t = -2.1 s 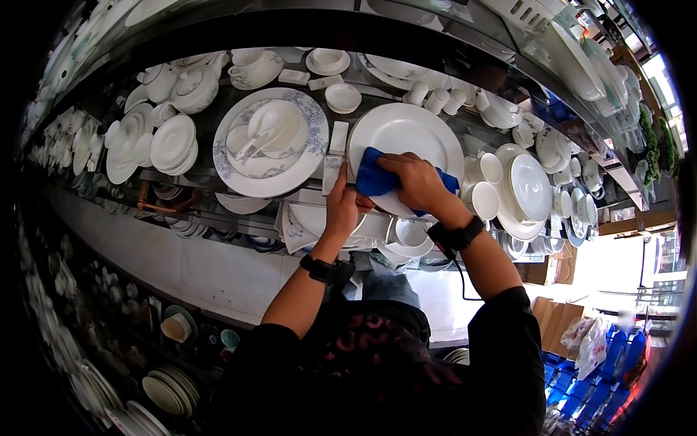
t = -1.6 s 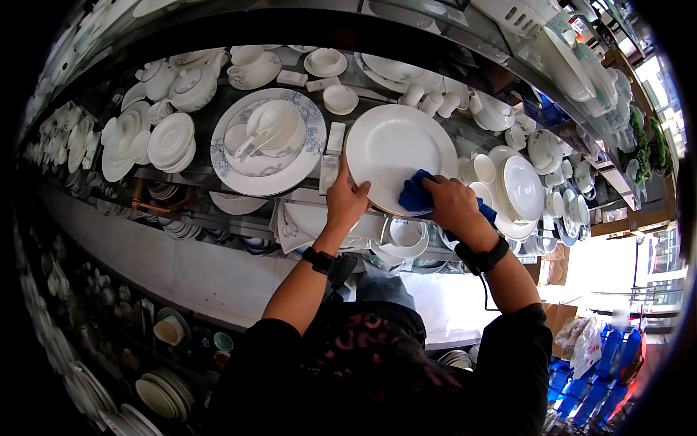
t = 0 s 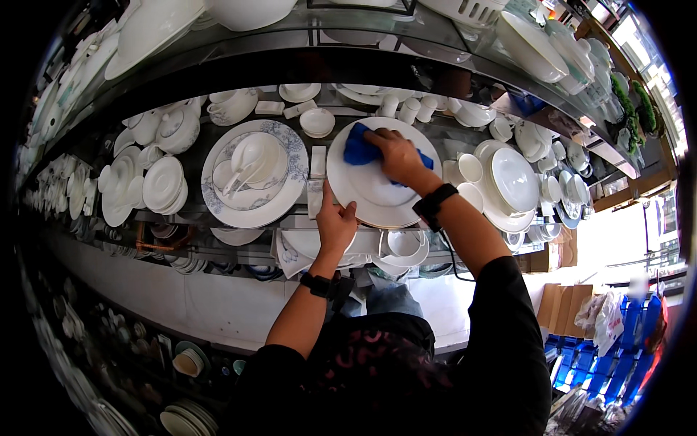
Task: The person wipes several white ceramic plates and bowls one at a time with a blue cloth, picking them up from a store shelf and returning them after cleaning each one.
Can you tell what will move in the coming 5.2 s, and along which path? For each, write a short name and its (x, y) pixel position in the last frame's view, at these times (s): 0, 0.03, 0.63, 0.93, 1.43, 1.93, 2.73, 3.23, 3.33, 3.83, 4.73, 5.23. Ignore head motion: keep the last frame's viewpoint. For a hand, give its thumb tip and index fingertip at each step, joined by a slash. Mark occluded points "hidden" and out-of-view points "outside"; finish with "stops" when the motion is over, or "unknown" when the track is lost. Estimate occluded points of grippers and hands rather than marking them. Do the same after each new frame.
blue cloth: (367, 147) (377, 139) (399, 169) (397, 135) (343, 162) (368, 142) (338, 181) (382, 179) (399, 161) (388, 128) (471, 274) (536, 241)
left hand: (353, 204)/(326, 180) (353, 204)/(326, 181) (355, 203)/(328, 180) (354, 203)/(328, 181) (357, 203)/(328, 180) (357, 205)/(329, 182) (353, 199)/(329, 175) (355, 203)/(329, 178) (355, 202)/(327, 178) (359, 205)/(332, 182) (347, 207)/(324, 187) (485, 220)/(478, 195)
right hand: (387, 156)/(370, 133) (392, 154)/(377, 130) (417, 185)/(409, 159) (408, 145)/(410, 126) (364, 178)/(350, 152) (380, 156)/(373, 133) (361, 194)/(351, 166) (404, 197)/(390, 169) (415, 178)/(406, 151) (398, 136)/(397, 116) (471, 291)/(482, 247) (545, 246)/(535, 227)

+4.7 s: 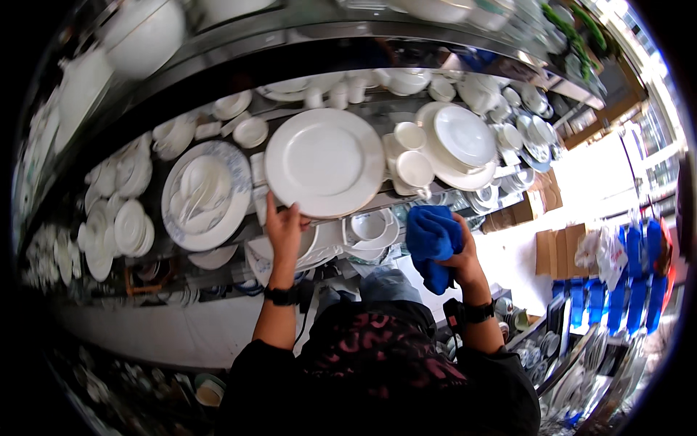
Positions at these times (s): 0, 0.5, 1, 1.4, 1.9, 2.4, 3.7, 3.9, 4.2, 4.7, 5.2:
blue cloth: (433, 242) (502, 192) (494, 160) (498, 159) (496, 161) (497, 165) (475, 174) (400, 187) (372, 188) (368, 178) (365, 173)
plain white plate: (464, 135) (464, 135) (457, 136) (455, 138) (454, 141) (451, 143) (401, 150) (333, 172) (321, 172) (323, 161) (324, 158)
left hand: (296, 206)/(272, 192) (434, 184)/(421, 160) (436, 156)/(413, 140) (436, 160)/(425, 148) (434, 159)/(422, 145) (431, 155)/(411, 141) (372, 172)/(350, 144) (306, 192)/(289, 169) (293, 188)/(276, 168) (301, 176)/(282, 161) (299, 173)/(281, 159)
right hand: (437, 260)/(440, 212) (511, 195)/(498, 178) (495, 155)/(489, 148) (500, 154)/(492, 146) (502, 154)/(490, 146) (501, 159)/(490, 150) (480, 180)/(465, 154) (404, 182)/(390, 166) (372, 178)/(364, 167) (365, 166)/(360, 160) (359, 163)/(356, 157)

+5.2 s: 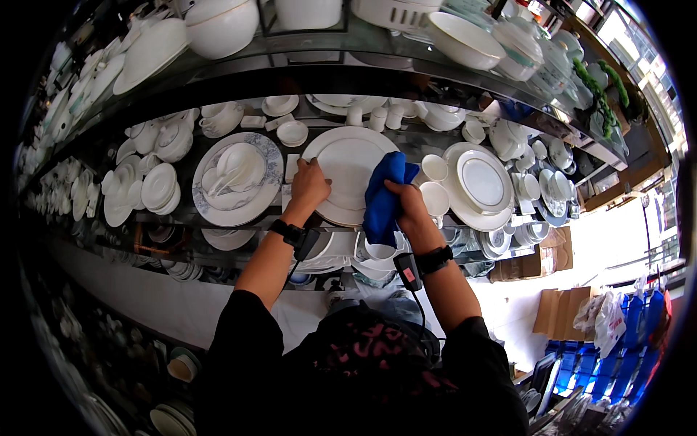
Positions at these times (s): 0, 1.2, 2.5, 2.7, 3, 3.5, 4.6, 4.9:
blue cloth: (387, 194) (504, 207) (470, 206) (406, 201) (387, 203) (386, 201) (509, 205) (506, 204)
plain white plate: (353, 173) (348, 140) stops
white plate with gold ring: (481, 181) (474, 179) (416, 170) (355, 175) (345, 179) (349, 175) (359, 172) (359, 172)
left hand: (327, 182)/(313, 165) (451, 186)/(439, 158) (383, 186)/(371, 152) (324, 190)/(318, 162) (319, 191)/(316, 168) (322, 189)/(308, 163) (460, 199)/(441, 180) (455, 197)/(445, 183)
right hand: (383, 183)/(382, 178) (509, 201)/(502, 193) (469, 212)/(464, 189) (405, 199)/(401, 181) (382, 198)/(383, 186) (381, 194)/(384, 182) (515, 196)/(505, 191) (511, 195)/(501, 189)

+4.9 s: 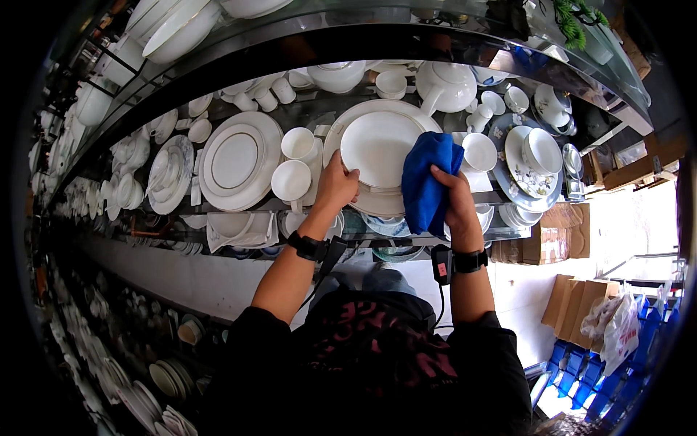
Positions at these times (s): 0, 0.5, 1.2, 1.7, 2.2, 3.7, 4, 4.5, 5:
blue cloth: (429, 180) (406, 184) (250, 187) (255, 183) (251, 202) (420, 168) (422, 169) (423, 174) (421, 208)
shallow white bowl: (382, 148) (339, 147) (234, 165) (242, 158) (242, 159) (232, 159) stops
left hand: (356, 172)/(348, 156) (309, 182)/(290, 150) (218, 186)/(217, 170) (224, 179)/(220, 165) (220, 179)/(211, 167) (370, 165)/(351, 152) (373, 168)/(355, 153) (384, 190)/(362, 153) (351, 254)/(354, 220)
right hand: (432, 167)/(427, 159) (407, 183)/(405, 158) (239, 179)/(250, 169) (244, 177)/(254, 166) (246, 203)/(255, 179) (424, 149)/(417, 145) (426, 151)/(419, 147) (427, 158)/(421, 153) (428, 220)/(435, 184)

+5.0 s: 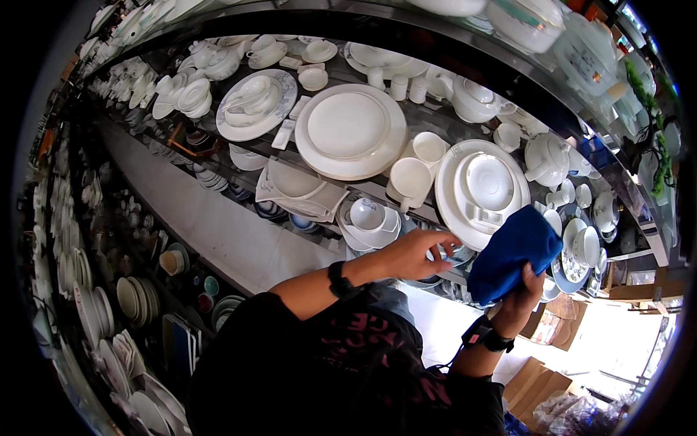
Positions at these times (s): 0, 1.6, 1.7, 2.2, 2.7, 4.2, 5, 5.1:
blue cloth: (514, 253) (303, 176) (298, 178) (295, 171) (245, 157) (233, 158) (222, 181) (227, 179)
white ceramic chopstick rest: (283, 134) (294, 135) (295, 141) (279, 158) (229, 172) (199, 151) (208, 156) (214, 158)
left hand: (443, 267)/(457, 239) (299, 154)/(291, 135) (299, 159)/(293, 141) (278, 169)/(279, 165) (236, 178)/(243, 166) (207, 170)/(217, 154) (210, 158)/(229, 157) (215, 160)/(234, 160)
right hand: (522, 264)/(527, 239) (294, 185)/(316, 162) (289, 184)/(314, 163) (285, 181)/(307, 157) (234, 160)/(247, 140) (227, 166)/(235, 147) (217, 171)/(225, 165) (220, 171)/(227, 165)

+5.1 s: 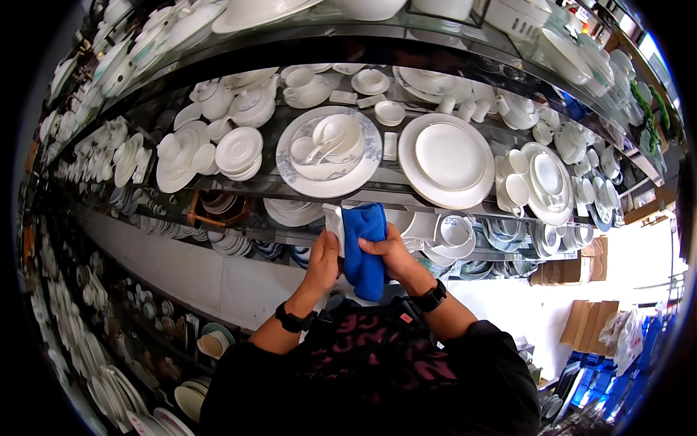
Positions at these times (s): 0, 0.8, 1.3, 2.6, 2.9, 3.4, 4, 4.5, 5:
blue cloth: (364, 246) (437, 238) (443, 231) (447, 242) (443, 245) (399, 212) (368, 211) (348, 228) (349, 227)
white ceramic chopstick rest: (334, 227) (387, 186) (387, 184) stops
white ceramic chopstick rest: (390, 146) (390, 146) (390, 146) (390, 143) (388, 142) (377, 212) (315, 220) (326, 243) (328, 242)
left hand: (327, 228)/(343, 222) (383, 195)/(386, 197) (384, 192)/(378, 178) (388, 161)/(389, 132) (384, 160)/(383, 129) (388, 239)/(369, 192) (334, 249)/(306, 201) (347, 251)/(325, 211) (348, 257)/(325, 221)
right hand: (355, 241)/(351, 231) (440, 239)/(446, 202) (451, 228)/(446, 202) (449, 242)/(446, 215) (445, 244)/(442, 216) (393, 223)/(396, 197) (364, 217)/(366, 192) (358, 235)/(352, 211) (361, 231)/(355, 209)

